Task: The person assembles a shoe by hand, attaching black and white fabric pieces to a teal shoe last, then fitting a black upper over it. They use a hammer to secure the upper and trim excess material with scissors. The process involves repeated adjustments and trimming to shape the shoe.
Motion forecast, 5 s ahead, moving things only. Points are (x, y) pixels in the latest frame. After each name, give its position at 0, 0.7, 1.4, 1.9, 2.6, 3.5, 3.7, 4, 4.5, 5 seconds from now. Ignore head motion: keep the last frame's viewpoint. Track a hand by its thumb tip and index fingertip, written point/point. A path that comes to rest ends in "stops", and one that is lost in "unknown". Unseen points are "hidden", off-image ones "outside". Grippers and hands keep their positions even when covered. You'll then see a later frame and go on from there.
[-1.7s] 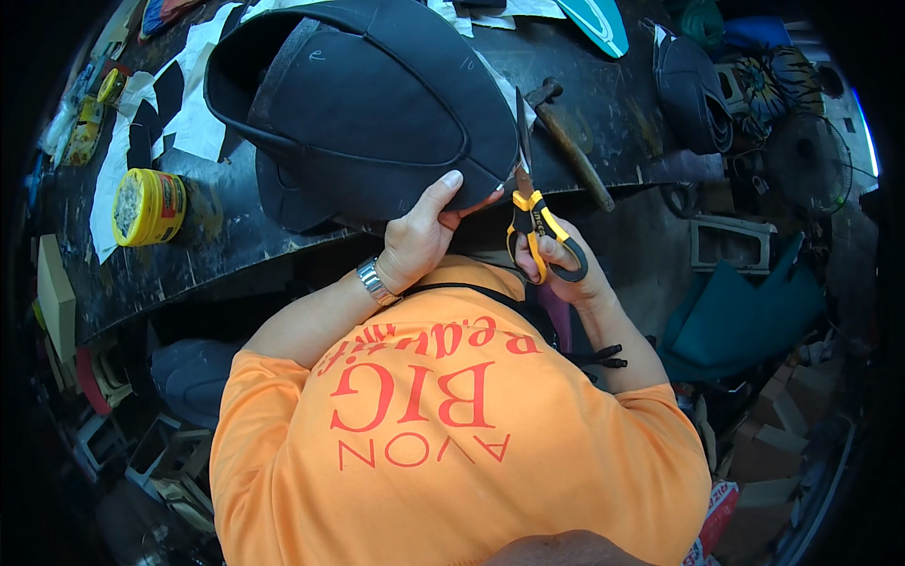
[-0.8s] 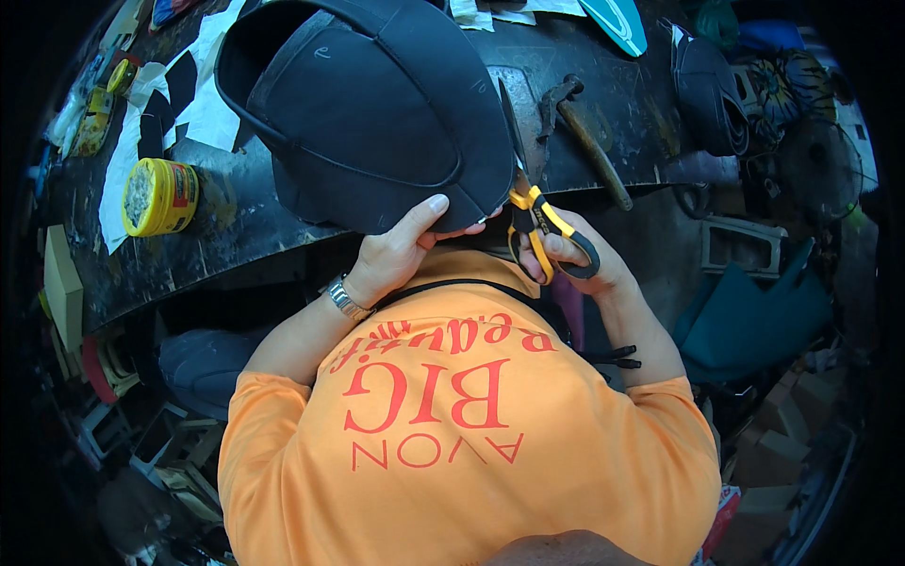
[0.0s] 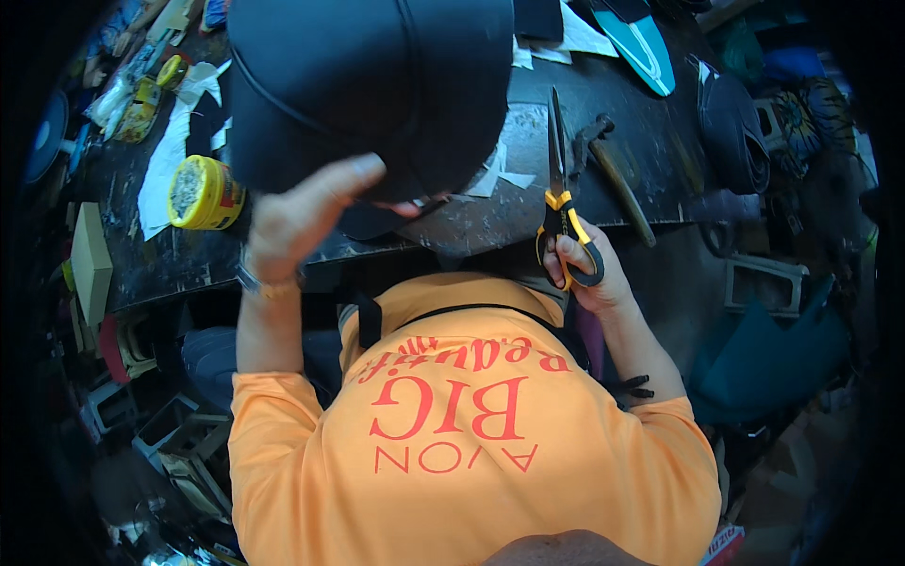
yellow and black scissors: (559, 201) (713, 162) (781, 188) (782, 199) (688, 195) (737, 93) (682, 121) (590, 217) (597, 171) (597, 178)
black shoe upper: (368, 96) (404, 95) (418, 115) (339, 194) stops
black shoe upper: (731, 130) (731, 130) (731, 130) (736, 141) (522, 125) (501, 155) (476, 155) (453, 154) (454, 165) (448, 164)
left hand: (362, 189)/(390, 162) (354, 180)/(374, 145) (331, 192)/(322, 158) (445, 237)/(462, 212) (473, 96)/(479, 70) (487, 84)/(496, 28) (436, 88)/(455, 32) (382, 95)/(416, 17) (418, 118)/(462, 13) (410, 116)/(447, 22)
right hand: (555, 237)/(549, 235) (675, 183)/(688, 177) (757, 178)/(763, 197) (759, 192)/(766, 197) (646, 232)/(662, 206) (678, 129)/(662, 94) (669, 172)/(635, 137) (590, 251)/(539, 207) (612, 247)/(555, 175) (602, 248)/(588, 209)

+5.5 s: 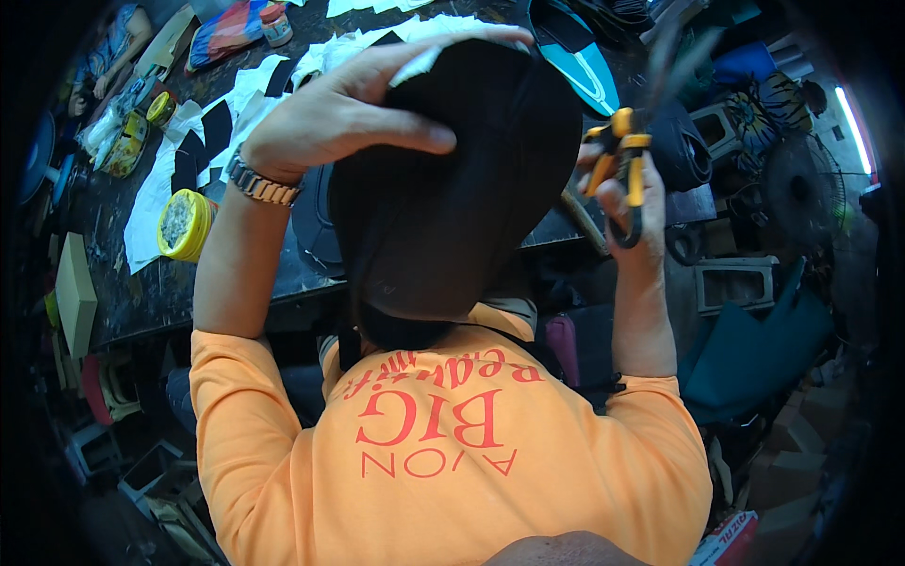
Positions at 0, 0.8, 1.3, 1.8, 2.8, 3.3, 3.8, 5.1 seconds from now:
yellow and black scissors: (631, 139) (525, 150) (533, 150) (527, 199) (509, 220) (511, 216) (505, 220) (636, 156)
black shoe upper: (445, 184) (424, 119) (431, 102) (446, 74) (416, 120) (415, 126) (415, 132) (382, 148)
left hand: (427, 147)/(472, 52) (441, 182)/(448, 160) (366, 80)/(408, 89) (477, 134)/(484, 114) (476, 171)/(471, 149) (467, 187)/(465, 165) (467, 195)/(467, 174) (322, 218)/(328, 194)
right hand: (615, 194)/(601, 137) (498, 179)/(494, 175) (507, 184)/(510, 180) (537, 243)/(495, 225) (508, 255)/(491, 250) (518, 244)/(495, 258) (489, 250)/(488, 256) (604, 181)/(618, 188)

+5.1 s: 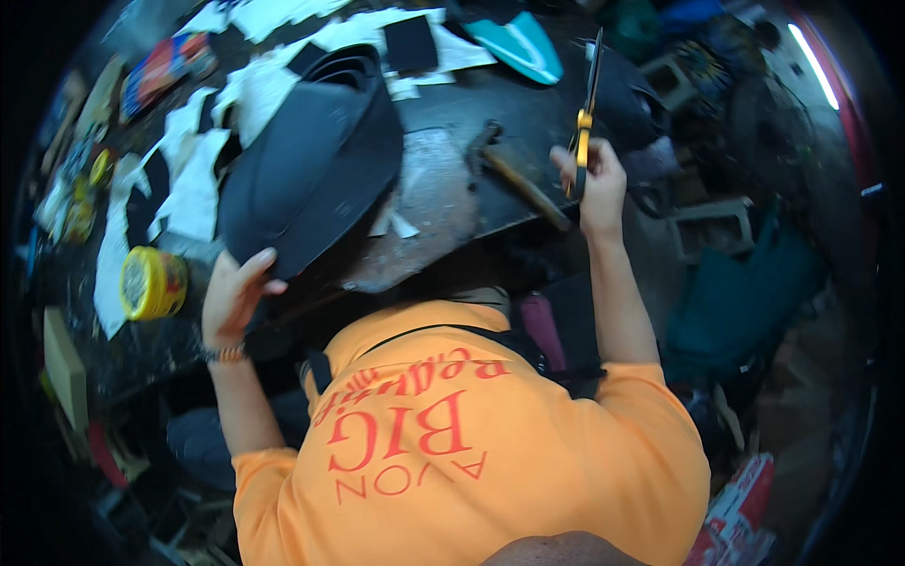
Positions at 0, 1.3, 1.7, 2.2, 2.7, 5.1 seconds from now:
yellow and black scissors: (584, 122) (580, 165) (526, 126) (406, 216) (450, 135) (413, 193)
black shoe upper: (311, 167) (349, 76) stops
black shoe upper: (625, 96) (415, 121) (339, 188) (311, 196) (312, 225) (317, 237)
left hand: (267, 249)/(271, 222) (355, 131)/(387, 128) (286, 145)/(294, 131) (301, 116)/(270, 97) (262, 218)/(296, 123) (277, 172)/(288, 127)
right hand: (553, 154)/(570, 158) (544, 210)/(563, 186) (495, 177)/(496, 155) (420, 262)/(450, 241) (470, 176)/(418, 165) (435, 250)/(425, 223)

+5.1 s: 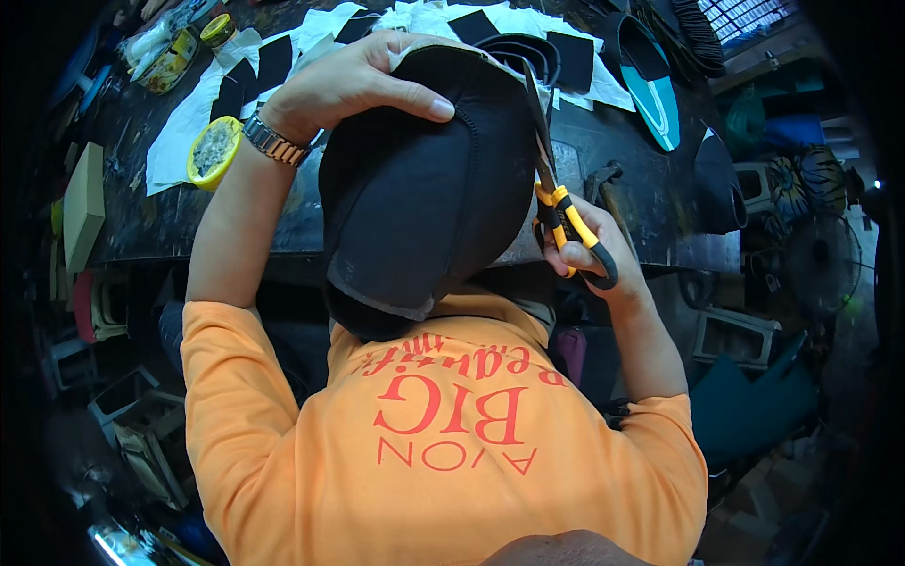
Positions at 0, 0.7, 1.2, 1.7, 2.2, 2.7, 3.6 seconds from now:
yellow and black scissors: (552, 195) (581, 202) (583, 212) (623, 185) (571, 228) (579, 248) (586, 208)
black shoe upper: (424, 191) (431, 205) (434, 215) (454, 48) (489, 106) (543, 86) (550, 81)
left hand: (449, 113)/(468, 79) (466, 152)/(492, 119) (476, 168)/(501, 138) (299, 17)/(308, 7) (454, 134)/(463, 126) (583, 126)/(592, 123) (552, 114)/(562, 112)
right hand: (557, 254)/(544, 225) (601, 260)/(578, 224) (588, 265)/(589, 235) (611, 228)/(599, 207) (572, 265)/(552, 258) (591, 287)/(541, 261) (603, 247)/(546, 245)

